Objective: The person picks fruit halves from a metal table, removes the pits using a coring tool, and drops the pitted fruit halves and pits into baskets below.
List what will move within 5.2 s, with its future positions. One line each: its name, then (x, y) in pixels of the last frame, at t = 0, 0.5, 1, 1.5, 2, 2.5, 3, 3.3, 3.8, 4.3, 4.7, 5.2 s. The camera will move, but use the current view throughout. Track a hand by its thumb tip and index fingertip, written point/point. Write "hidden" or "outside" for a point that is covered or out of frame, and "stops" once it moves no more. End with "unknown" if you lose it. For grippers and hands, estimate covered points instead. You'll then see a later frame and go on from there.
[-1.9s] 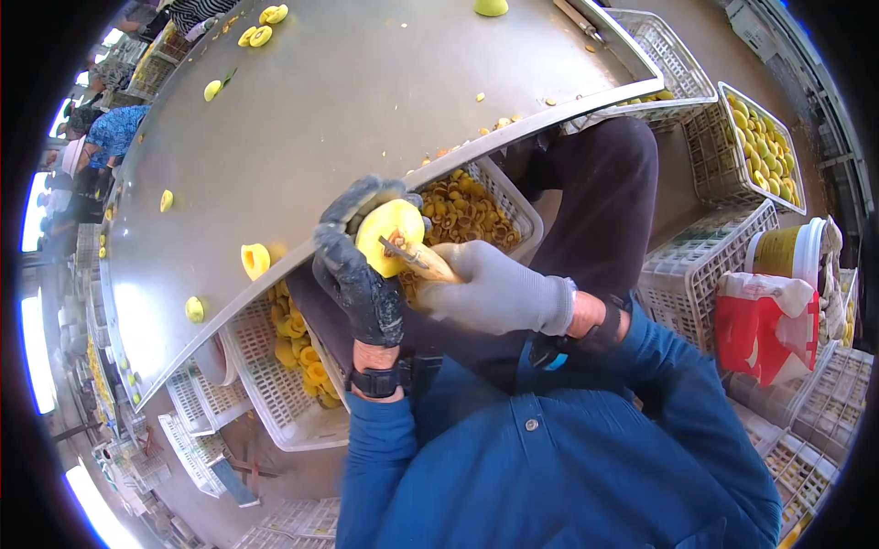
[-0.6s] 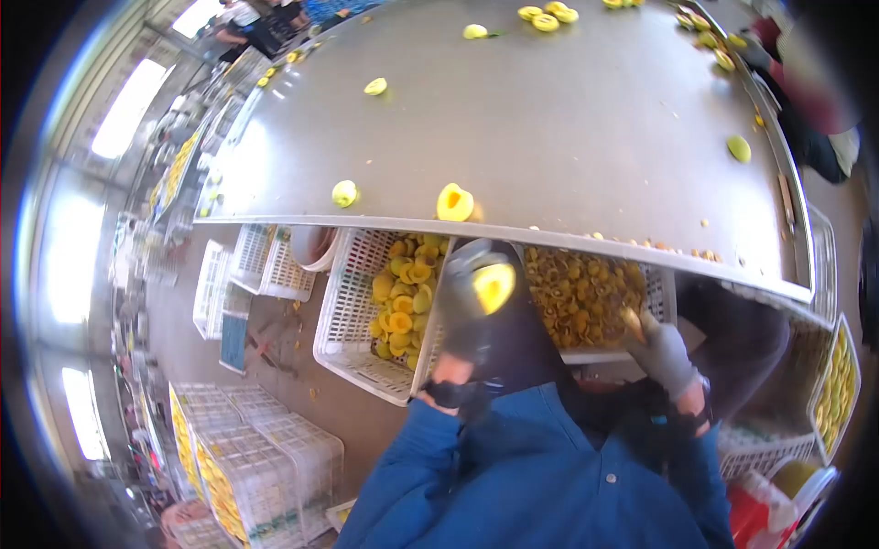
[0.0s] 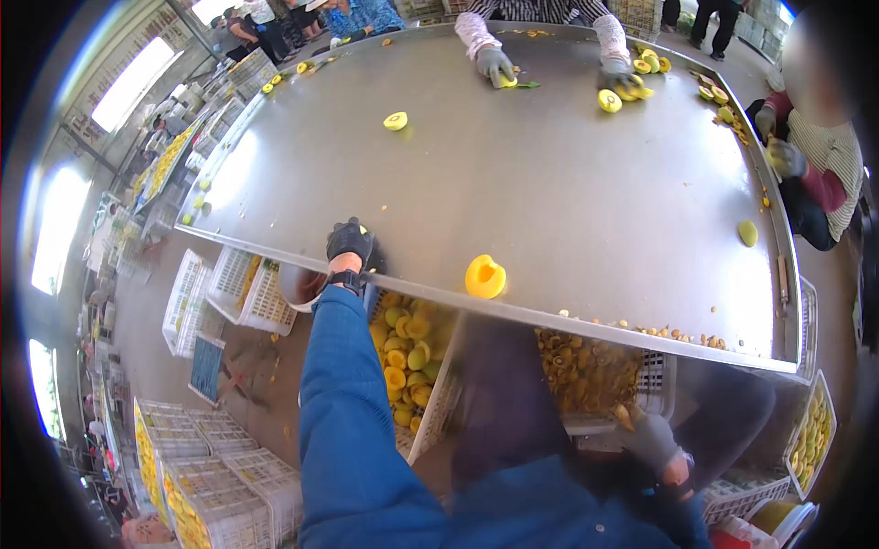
wooden-handled coring tool: (624, 416) (620, 382) (653, 395) (639, 399) (651, 422) (656, 426) (665, 412) (665, 411) (666, 416) (671, 406) (669, 404) (656, 384)
yellow peach half: (360, 231) (551, 317) (666, 382) (665, 385) (672, 400) (691, 414) (691, 394) (701, 392) (709, 398) (712, 390) (714, 394) (682, 363)
left hand: (373, 233)/(357, 221) (519, 287)/(550, 272) (649, 356)/(666, 334) (653, 372)/(659, 338) (654, 381)/(676, 362) (687, 395)/(692, 387) (676, 372)/(692, 352) (688, 378)/(695, 345) (691, 387)/(706, 350) (711, 359)/(711, 353) (712, 354)/(715, 361) (657, 340)/(685, 336)
right hand: (619, 427)/(632, 421) (616, 403)/(633, 396) (649, 412)/(662, 410) (631, 425)/(641, 397) (647, 447)/(647, 435) (648, 449)/(649, 430) (659, 441)/(656, 425) (658, 439)/(648, 429) (656, 452)/(644, 451) (663, 435)/(657, 426) (661, 428)/(658, 415) (650, 407)/(664, 392)

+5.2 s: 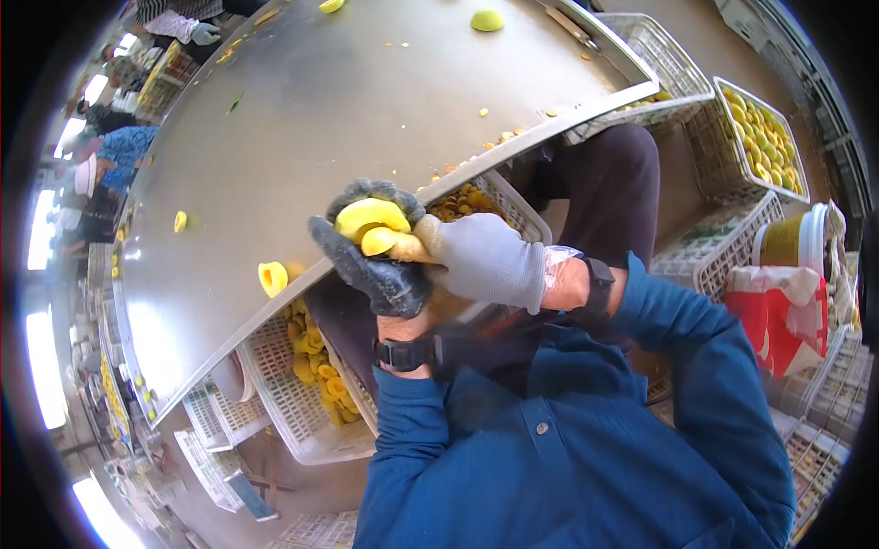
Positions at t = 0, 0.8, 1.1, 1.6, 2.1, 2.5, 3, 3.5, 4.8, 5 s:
wooden-handled coring tool: (405, 247) (449, 279) (461, 287) (359, 162) (360, 150) (317, 123) (373, 162) (404, 252) (425, 258) (425, 277)
yellow peach half: (180, 221) (180, 221) (180, 221) (180, 221) (207, 208) (254, 190) (324, 210) (356, 256) (388, 235) (390, 245)
left hand: (311, 234)/(358, 193) (251, 355)/(236, 352) (227, 270)/(212, 267) (192, 216)/(173, 219) (200, 204)/(201, 203) (267, 198)/(247, 159) (337, 233)/(288, 183) (332, 237)/(324, 197) (334, 233)/(370, 201) (336, 234)/(389, 209)
right hand: (424, 271)/(426, 245) (497, 270)/(499, 254) (471, 307)/(462, 280) (367, 180)/(354, 171) (355, 166)/(350, 165) (316, 146)/(328, 148) (347, 200)/(350, 219) (425, 275)/(385, 248) (439, 288)/(434, 268) (436, 315)/(425, 294)

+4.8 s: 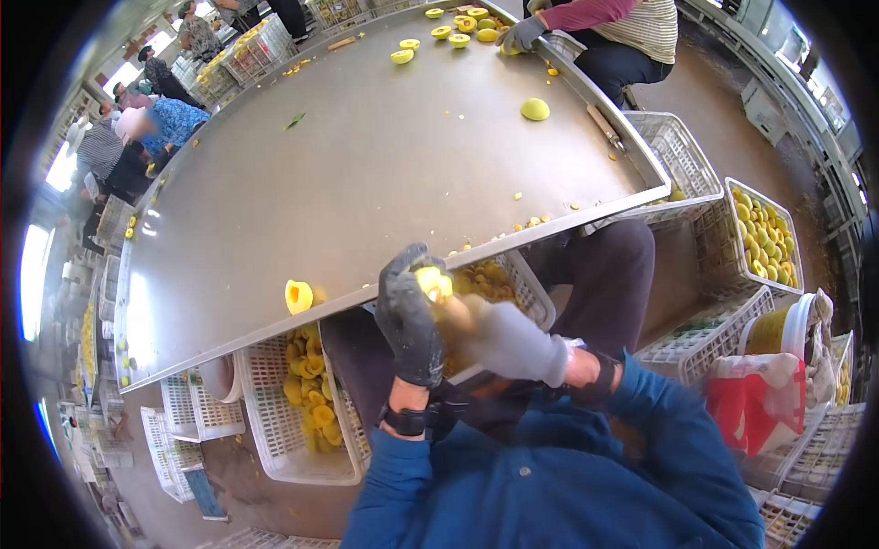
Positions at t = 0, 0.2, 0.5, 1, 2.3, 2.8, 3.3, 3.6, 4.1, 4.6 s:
wooden-handled coring tool: (452, 310) (454, 324) (450, 312) (482, 305) (477, 319) (505, 259) (476, 266) (480, 277) (489, 284) (474, 285)
yellow peach half: (433, 284) (437, 291) (430, 276) (360, 292) hidden hidden hidden hidden hidden hidden
yellow-green peach half: (534, 108) (534, 108) (534, 108) (534, 108) (536, 120) (433, 188) (447, 250) (453, 257) (464, 263) (456, 267)
left hand: (391, 271)/(421, 253) (399, 272)/(440, 264) (375, 252)/(437, 249) (312, 295)/(345, 265) (537, 127)/(535, 104) (416, 170)/(439, 165) (425, 239)/(449, 220) (428, 252)/(451, 233) (440, 236)/(465, 236) (433, 257)/(442, 227)
right hand: (459, 337)/(458, 320) (457, 356)/(449, 339) (452, 349)/(443, 336) (493, 322)/(486, 309) (501, 318)/(488, 316) (503, 281)/(507, 252) (484, 291)/(494, 267) (484, 298)/(501, 283) (496, 310)/(505, 291) (490, 304)/(501, 290)

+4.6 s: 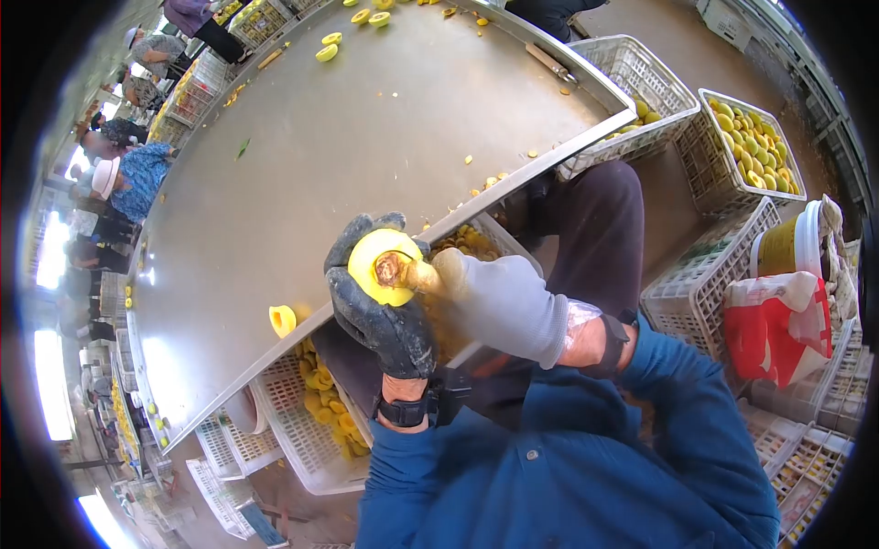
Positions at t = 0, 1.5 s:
wooden-handled coring tool: (419, 276) (467, 278)
yellow-green peach half: (385, 266) (302, 262)
left hand: (350, 267)/(361, 228) (304, 262)/(341, 230)
right hand: (442, 292)/(449, 275) (482, 297)/(478, 286)

